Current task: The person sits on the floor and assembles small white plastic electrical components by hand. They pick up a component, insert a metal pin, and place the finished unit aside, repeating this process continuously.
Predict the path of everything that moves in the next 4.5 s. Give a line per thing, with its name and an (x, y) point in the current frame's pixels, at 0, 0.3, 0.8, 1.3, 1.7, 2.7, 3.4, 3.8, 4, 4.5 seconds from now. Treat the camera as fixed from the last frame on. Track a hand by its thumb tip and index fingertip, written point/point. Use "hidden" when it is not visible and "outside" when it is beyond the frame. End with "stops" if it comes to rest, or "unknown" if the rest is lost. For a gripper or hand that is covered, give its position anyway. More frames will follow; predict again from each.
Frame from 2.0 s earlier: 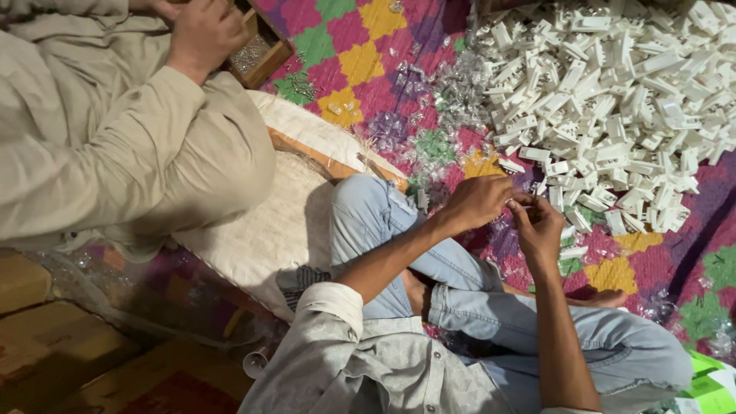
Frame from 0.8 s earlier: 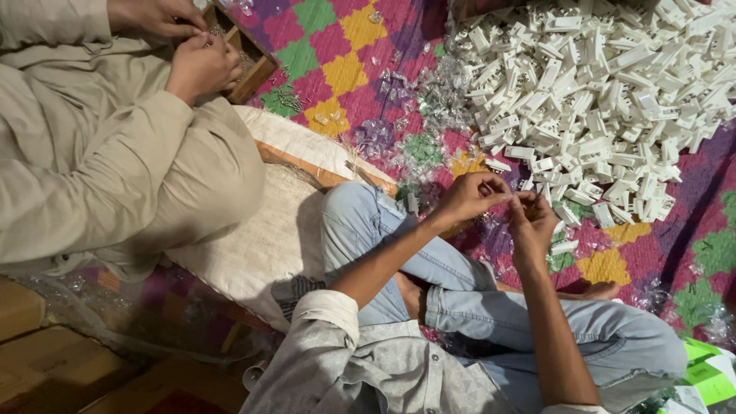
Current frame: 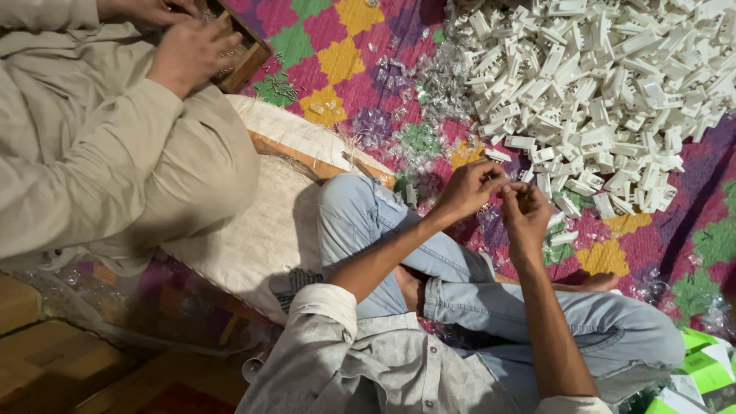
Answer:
small screwdriver: (520, 199) (516, 204) (508, 213) (510, 214) (513, 203) (519, 214) (531, 223) (538, 218) (533, 215) (573, 202)
small clear plastic piece: (506, 184) (498, 178) (501, 195) (501, 195) (506, 188) (506, 202) (508, 204) (516, 214) (515, 214) (500, 194)
left hand: (505, 179)/(503, 177) (495, 176)/(495, 172) (499, 193)/(496, 187) (496, 193)/(495, 188) (499, 188)/(500, 182) (500, 200)/(505, 194) (500, 203)/(499, 206) (510, 213)/(512, 212) (510, 227)/(511, 225) (503, 193)/(506, 188)
right hand: (509, 187)/(506, 188) (512, 199)/(510, 187) (506, 211)/(508, 193) (507, 211)/(510, 198) (509, 206)/(510, 195) (512, 213)/(516, 212) (519, 217)/(521, 207) (528, 214)/(529, 214) (540, 216)/(536, 211) (559, 193)/(561, 191)

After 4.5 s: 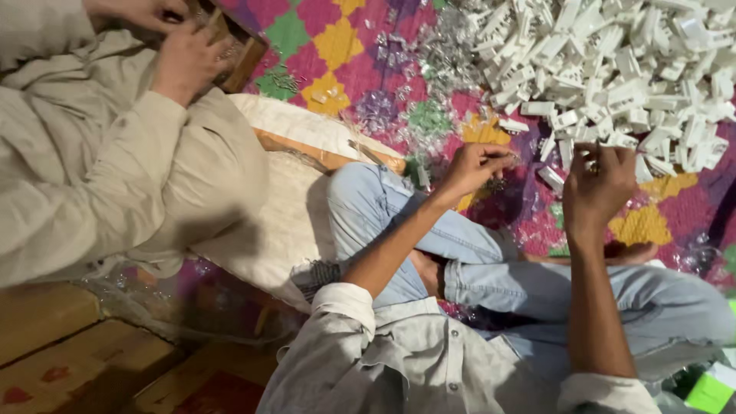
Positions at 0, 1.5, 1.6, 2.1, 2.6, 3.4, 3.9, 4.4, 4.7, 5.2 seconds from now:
small screwdriver: (595, 161) hidden hidden (524, 190) (527, 184) (536, 214) (523, 197) (542, 163) (538, 166) (537, 167)
small clear plastic piece: hidden hidden hidden hidden hidden hidden hidden (506, 144) (516, 160) (517, 161)
left hand: (516, 159)/(520, 153) (511, 148)/(508, 151) (499, 139)/(497, 143) (441, 122)/(443, 121) (436, 111)/(408, 91) (463, 148)/(464, 135) (458, 145)/(457, 139) (500, 158)/(499, 154) (509, 172)/(507, 163) (510, 169)/(513, 157)
right hand: (578, 153)/(580, 150) (550, 159)/(553, 161) (542, 171)/(546, 169) (511, 189)/(512, 188) (510, 185)/(515, 185) (524, 208)/(526, 204) (516, 192)/(520, 186) (525, 158)/(520, 157) (518, 162)/(513, 161) (518, 164)/(516, 167)

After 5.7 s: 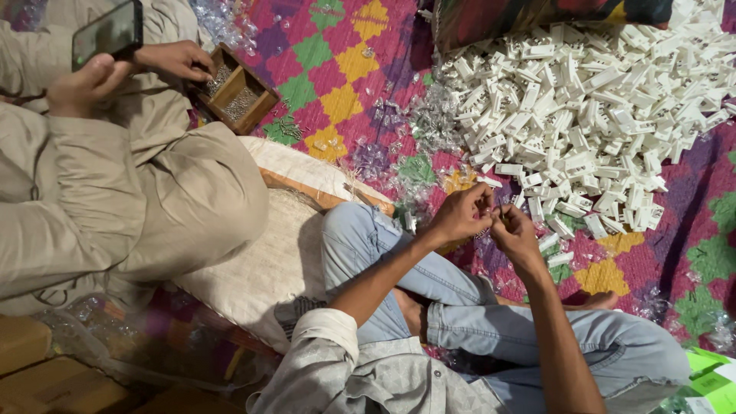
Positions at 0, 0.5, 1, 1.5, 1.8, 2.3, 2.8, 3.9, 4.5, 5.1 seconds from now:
small screwdriver: (504, 216) (508, 216) (515, 222) (497, 229) (498, 232) (489, 232) (546, 226) (573, 238) (510, 238) (510, 236)
small clear plastic piece: (493, 210) (499, 213) (497, 210) (489, 209) (490, 216) (481, 216) (475, 207) (470, 201) (480, 223) (486, 228)
left hand: (490, 216)/(487, 204) (500, 212)/(493, 199) (493, 209)/(493, 206) (482, 208)/(483, 203) (482, 214)/(485, 208) (469, 214)/(479, 208) (471, 210)/(474, 206) (466, 202)/(472, 198) (476, 222)/(476, 219) (483, 229)/(483, 229)
right hand: (491, 217)/(492, 219) (495, 219)/(496, 220) (509, 218)/(503, 218) (498, 231)/(500, 211) (494, 231)/(495, 218) (487, 230)/(493, 226) (537, 217)/(537, 215) (568, 227)/(570, 222) (487, 226)/(490, 220) (493, 229)/(490, 230)

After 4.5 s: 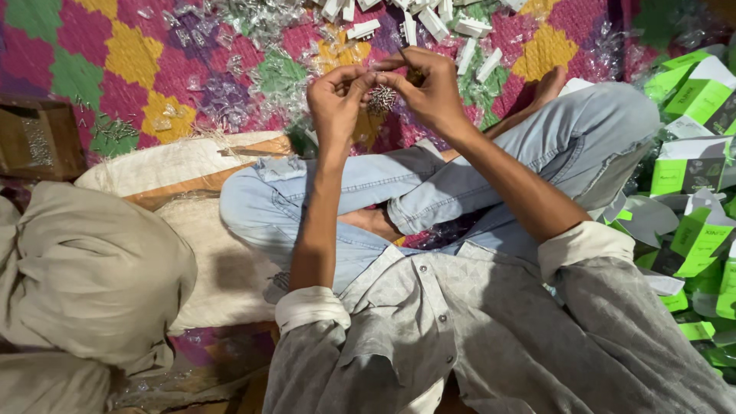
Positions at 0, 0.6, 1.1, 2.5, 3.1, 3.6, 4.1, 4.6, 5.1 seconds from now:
small screwdriver: (412, 71) (410, 68) (420, 60) (414, 55) (391, 67) (400, 59) (409, 54) (389, 72) (384, 79)
small clear plastic piece: (373, 76) (381, 77) (349, 64) hidden hidden hidden hidden hidden hidden
small clear plastic piece: hidden hidden hidden (291, 15) (368, 72) (368, 65) (381, 56) (362, 58) (363, 68)
left hand: (369, 75)/(368, 71) (379, 81)/(380, 80) (352, 68)/(355, 69) (290, 19)/outside (360, 71)/(364, 63) (355, 58)/(353, 54) (376, 47)/(380, 44) (358, 61)/(355, 58) (357, 70)/(353, 64)
right hand: (379, 76)/(379, 65) (388, 74)/(387, 77) (393, 68)/(398, 70) (402, 60)/(411, 60) (371, 77)/(367, 62) (373, 70)/(379, 67) (390, 53)/(393, 55) (387, 60)/(376, 53) (379, 81)/(372, 64)

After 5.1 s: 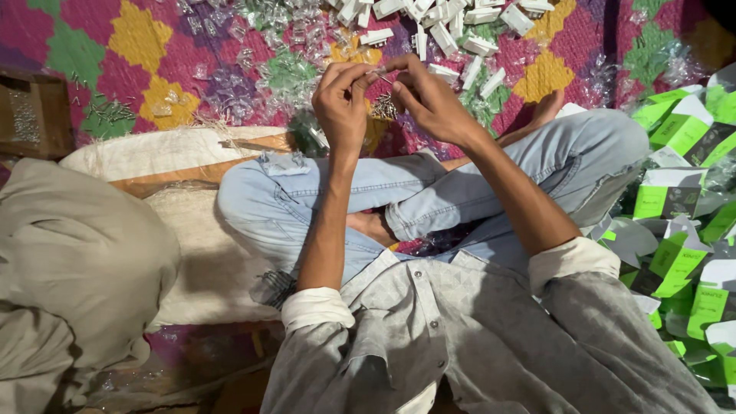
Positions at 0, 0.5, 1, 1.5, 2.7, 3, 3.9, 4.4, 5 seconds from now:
small screwdriver: (397, 84) (400, 90) (403, 80) (406, 70) (416, 75) (425, 68) (408, 76) stops
small clear plastic piece: (377, 71) (381, 79) (383, 72) (393, 62) (387, 73) (393, 78) (386, 73) (381, 79) (378, 80)
left hand: (372, 73)/(368, 66) (365, 82)/(371, 71) (378, 74)/(374, 69) (389, 69)/(387, 67) (384, 77)/(389, 79) (393, 83)/(399, 92) (383, 80)/(391, 74) (381, 85)/(378, 83) (378, 80)/(379, 80)
right hand: (392, 85)/(387, 69) (392, 87)/(395, 78) (396, 77)/(399, 69) (396, 74)/(402, 62) (391, 83)/(386, 72) (400, 78)/(398, 79) (393, 73)/(383, 57) (389, 78)/(383, 75) (386, 82)/(382, 84)

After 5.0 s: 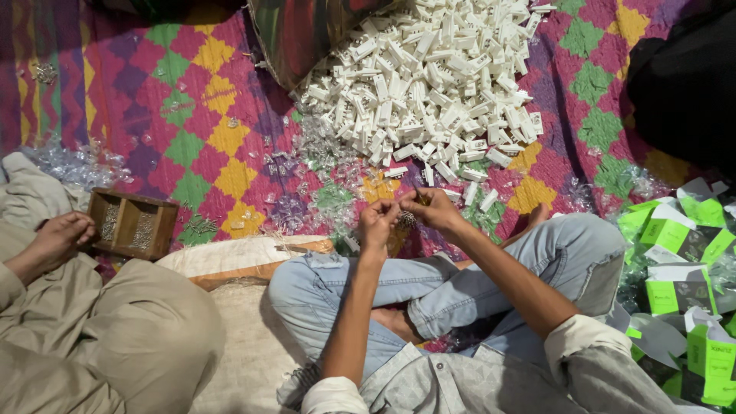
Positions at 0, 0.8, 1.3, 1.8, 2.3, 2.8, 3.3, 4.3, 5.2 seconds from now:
small clear plastic piece: (398, 202) (400, 197) (399, 198) (397, 197) (383, 194) (378, 190) hidden hidden hidden
left hand: (398, 203)/(399, 203) (403, 201)/(402, 200) (401, 201)/(400, 200) (396, 195)/(397, 200) (386, 193)/(387, 197) (384, 193)/(382, 192) (359, 239)/(321, 221) (448, 322)/(404, 304) (478, 337)/(430, 328)
right hand: (403, 203)/(400, 205) (408, 197)/(405, 195) (405, 198)/(402, 194) (404, 202)/(403, 197) (416, 194)/(415, 189) (425, 217)/(418, 210) (433, 219)/(436, 210) (510, 313)/(502, 304) (502, 347)/(508, 344)

